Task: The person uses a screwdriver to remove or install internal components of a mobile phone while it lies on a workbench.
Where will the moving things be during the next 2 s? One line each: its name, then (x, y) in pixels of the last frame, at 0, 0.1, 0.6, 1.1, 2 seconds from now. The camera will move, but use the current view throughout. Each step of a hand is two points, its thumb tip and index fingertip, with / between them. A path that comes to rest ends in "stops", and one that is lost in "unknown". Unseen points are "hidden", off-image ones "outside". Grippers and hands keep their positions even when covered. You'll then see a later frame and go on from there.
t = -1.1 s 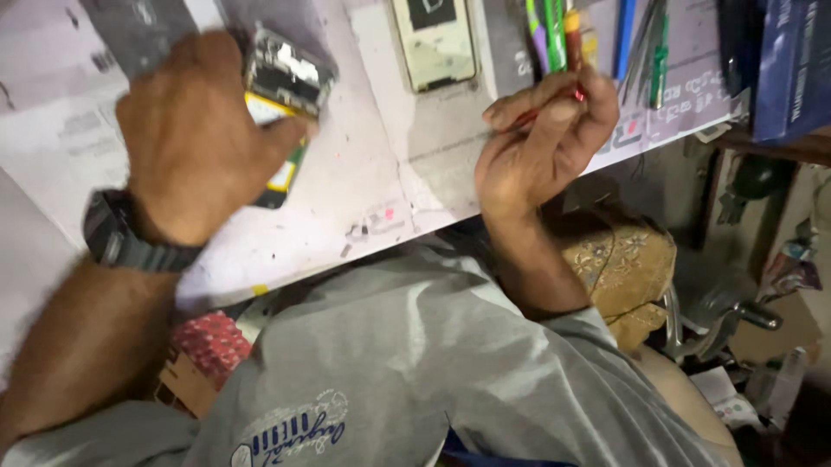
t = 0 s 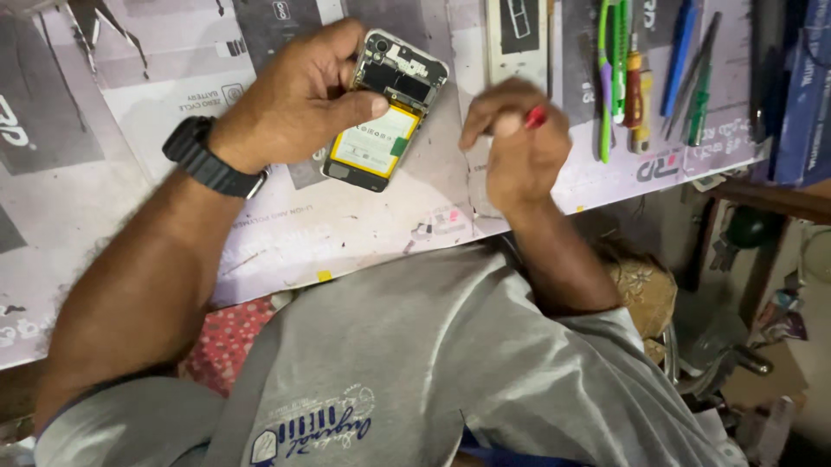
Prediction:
opened phone with yellow-edged battery: (384, 112) (384, 106) (384, 106) (363, 114) (352, 117)
small red screwdriver: (532, 119) (468, 134) (439, 133) (440, 156) (440, 156)
left hand: (382, 109)/(391, 75) (384, 100)/(382, 68) (381, 84)/(372, 29) (360, 93)/(353, 25) (352, 94)/(341, 27)
right hand: (495, 113)/(480, 99) (457, 135)/(456, 107) (421, 137)/(447, 102) (471, 135)/(487, 120) (560, 125)/(584, 100)

